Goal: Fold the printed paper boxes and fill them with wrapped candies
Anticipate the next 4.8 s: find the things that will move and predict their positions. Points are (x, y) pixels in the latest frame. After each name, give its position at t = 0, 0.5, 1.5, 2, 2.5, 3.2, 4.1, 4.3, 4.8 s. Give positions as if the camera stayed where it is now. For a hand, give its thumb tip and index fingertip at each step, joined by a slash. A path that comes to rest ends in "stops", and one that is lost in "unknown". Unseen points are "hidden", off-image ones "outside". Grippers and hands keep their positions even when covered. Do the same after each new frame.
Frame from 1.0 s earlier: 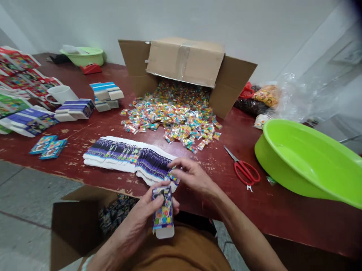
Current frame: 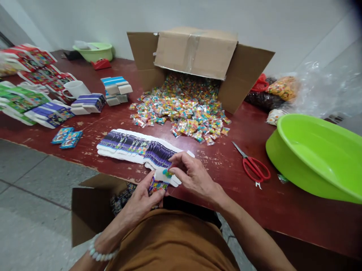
purple printed paper box: (159, 185) (157, 191) (159, 191) (156, 194) (108, 197) hidden hidden hidden hidden
purple printed paper box: hidden hidden hidden hidden (183, 165) (177, 188) (173, 174) (172, 176) (169, 187)
left hand: (169, 188)/(167, 175) (156, 169)/(167, 176) (153, 164)/(172, 165) (156, 167)/(168, 184) (106, 178)/(107, 172) (183, 190)/(193, 191) (174, 175)/(160, 157) (173, 173)/(166, 161) (168, 170)/(162, 163)
right hand: (170, 170)/(167, 166) (167, 173)/(163, 177) (162, 173)/(162, 179) (160, 180)/(161, 186) (184, 163)/(188, 148) (180, 164)/(179, 162) (177, 164)/(183, 151) (176, 165)/(177, 161) (172, 170)/(175, 170)

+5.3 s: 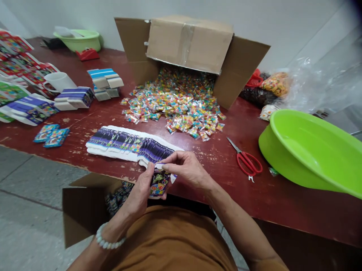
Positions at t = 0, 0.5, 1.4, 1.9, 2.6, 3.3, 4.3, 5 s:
purple printed paper box: (159, 182) (161, 183) (152, 205) (130, 201) (155, 192) (155, 196) (105, 197) hidden
purple printed paper box: hidden hidden (176, 164) (176, 164) hidden hidden (176, 164) (173, 191)
orange wrapped candy: hidden hidden hidden (207, 138) (158, 175) hidden hidden hidden
left hand: (155, 161)/(170, 181) (159, 162)/(172, 179) (152, 195)/(152, 190) (136, 200)/(140, 192) (154, 175)/(164, 175) (156, 169)/(166, 182) (93, 182)/(85, 170) (179, 196)/(189, 191)
right hand: (160, 167)/(163, 166) (165, 168)/(164, 168) (198, 141)/(196, 132) (212, 136)/(207, 136) (166, 163)/(158, 165) (158, 178)/(156, 179) (176, 163)/(182, 147) (179, 164)/(179, 163)

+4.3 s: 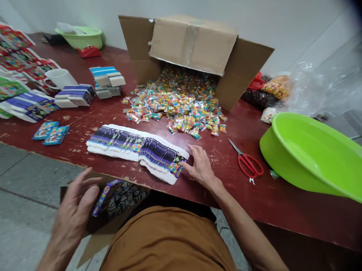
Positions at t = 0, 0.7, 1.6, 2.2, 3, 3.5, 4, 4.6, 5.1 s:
purple printed paper box: (178, 165) (177, 192) (170, 174) (165, 188) (164, 187) (162, 208) (131, 208) (160, 190) (161, 191)
colorful wrapped candy: hidden hidden hidden hidden hidden hidden (198, 139) (169, 186) hidden
left hand: (94, 182)/(86, 169) (183, 197)/(192, 193) (170, 180)/(159, 161) (167, 174)/(161, 162) (162, 170)/(171, 168) (162, 196)/(164, 191) (139, 207)/(142, 200) (168, 198)/(168, 182) (163, 173)/(162, 164)
right hand: (178, 164)/(184, 148) (183, 165)/(181, 164) (174, 166)/(178, 158) (170, 172)/(173, 170) (167, 170)/(169, 171) (188, 145)/(188, 140) (201, 141)/(201, 141) (174, 181)/(165, 186) (162, 179)/(162, 168)

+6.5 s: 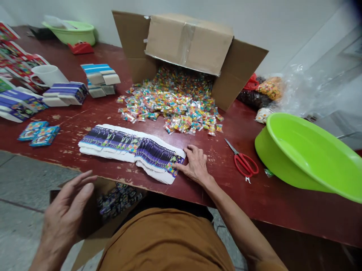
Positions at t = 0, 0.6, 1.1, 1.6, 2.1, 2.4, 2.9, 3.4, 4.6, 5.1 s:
purple printed paper box: (175, 165) (172, 191) (163, 180) (166, 184) (161, 186) (160, 188) (158, 191) (160, 190) (163, 191) (163, 192)
right hand: (173, 164)/(183, 150) (180, 165)/(179, 162) (171, 171)/(168, 171) (170, 168)/(171, 167) (166, 173)/(168, 173) (163, 172)/(164, 172) (166, 175)/(166, 177) (165, 173)/(162, 178) (167, 179)/(163, 178) (206, 128)/(212, 122)

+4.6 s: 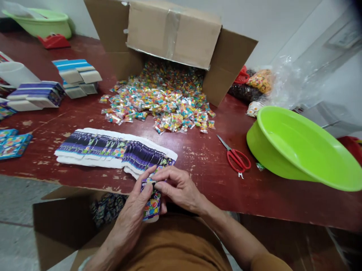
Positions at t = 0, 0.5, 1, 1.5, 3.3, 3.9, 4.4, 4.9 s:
purple printed paper box: (152, 201) (151, 202) (150, 202) (150, 203) (137, 209) hidden hidden hidden
purple printed paper box: hidden (163, 168) (163, 168) hidden hidden (165, 167) (164, 171) (162, 192)
small wrapped candy: hidden hidden (193, 138) (151, 189) hidden hidden hidden hidden
right hand: (155, 187)/(151, 186) (198, 126)/(203, 120) (193, 136)/(190, 133) (153, 189)/(148, 180) (138, 212)/(137, 198) (166, 168)/(175, 156) (168, 163)/(174, 155) (169, 170)/(170, 166)

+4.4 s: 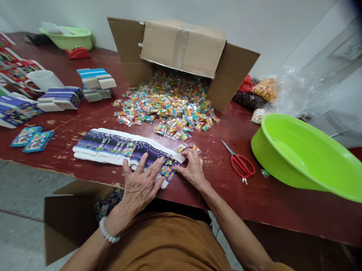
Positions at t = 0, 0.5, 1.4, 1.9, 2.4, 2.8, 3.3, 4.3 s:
purple printed paper box: (169, 171) (168, 188) (165, 201) (164, 192) (161, 184) (162, 190) (170, 202) (159, 197)
left hand: (163, 177)/(166, 160) (175, 201)/(184, 193) (176, 212)/(171, 224) (178, 204)/(174, 202) (165, 183)/(150, 168) (163, 186)/(157, 176) (168, 188)/(167, 178) (159, 177)/(166, 170)
right hand: (173, 164)/(180, 156) (176, 167)/(176, 164) (171, 191)/(171, 189) (171, 191)/(173, 174) (169, 178)/(172, 168) (168, 176)/(166, 172) (180, 189)/(182, 188) (161, 181)/(164, 186)

